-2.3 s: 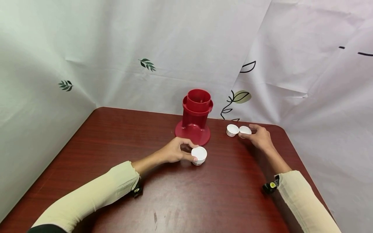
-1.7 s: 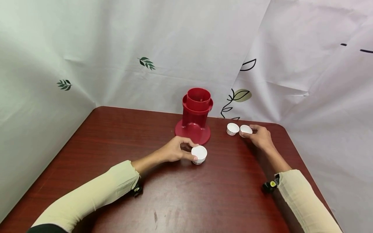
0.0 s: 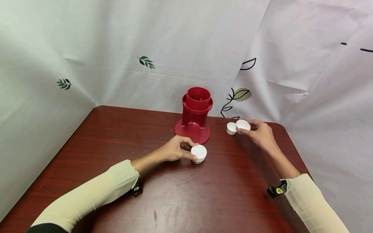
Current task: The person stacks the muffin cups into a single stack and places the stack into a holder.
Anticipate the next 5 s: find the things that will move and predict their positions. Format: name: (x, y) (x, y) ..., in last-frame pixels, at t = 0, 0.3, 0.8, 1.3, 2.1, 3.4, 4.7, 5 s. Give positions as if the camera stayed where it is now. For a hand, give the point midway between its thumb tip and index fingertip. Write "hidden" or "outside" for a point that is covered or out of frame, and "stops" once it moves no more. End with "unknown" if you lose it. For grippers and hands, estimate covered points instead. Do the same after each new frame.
white paper muffin cup: (243, 127) (239, 127) (231, 129) (222, 132) (210, 139) (201, 149) (199, 152) (199, 152)
right hand: (239, 125) (235, 126) (227, 128) (219, 132) (206, 139) (197, 150) (196, 154) (196, 154)

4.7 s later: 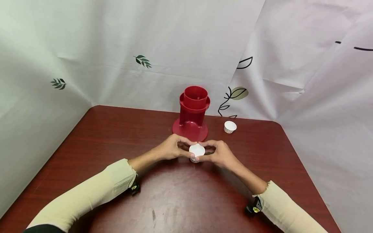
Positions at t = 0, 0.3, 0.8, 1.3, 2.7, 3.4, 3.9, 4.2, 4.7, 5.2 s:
right hand: (194, 154) (194, 153) (194, 153) (197, 151) (219, 132) (232, 125) (234, 124) (231, 126) (228, 127) (227, 127)

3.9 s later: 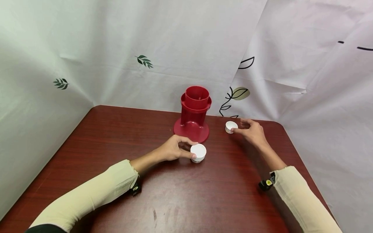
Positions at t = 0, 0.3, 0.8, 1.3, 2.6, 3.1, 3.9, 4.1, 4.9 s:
white paper muffin cup: (231, 127) (231, 127) (231, 127) (230, 127) (222, 130) (218, 130) (214, 133) (214, 134) (211, 137)
right hand: (235, 124) (232, 126) (230, 127) (228, 127) (221, 129) (216, 130) (212, 133) (212, 135) (209, 137)

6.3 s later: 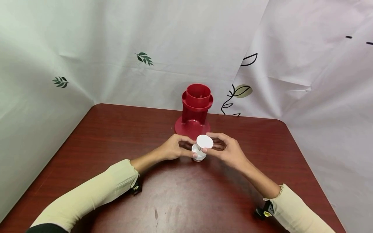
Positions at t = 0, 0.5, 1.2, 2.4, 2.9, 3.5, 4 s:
white paper muffin cup: (198, 152) (197, 154) (198, 155) (199, 155) (199, 155) (199, 149) (200, 136)
white paper muffin cup: (205, 143) (202, 146) (200, 149) (201, 149) (200, 150) (200, 143) (201, 129)
white paper muffin cup: (198, 158) (198, 159) (198, 159) (199, 158) (198, 159) (199, 153) (199, 141)
left hand: (194, 151) (194, 152) (195, 151) (196, 151) (196, 152) (195, 144) (195, 130)
right hand: (202, 144) (200, 147) (198, 150) (197, 152) (197, 152) (199, 144) (200, 131)

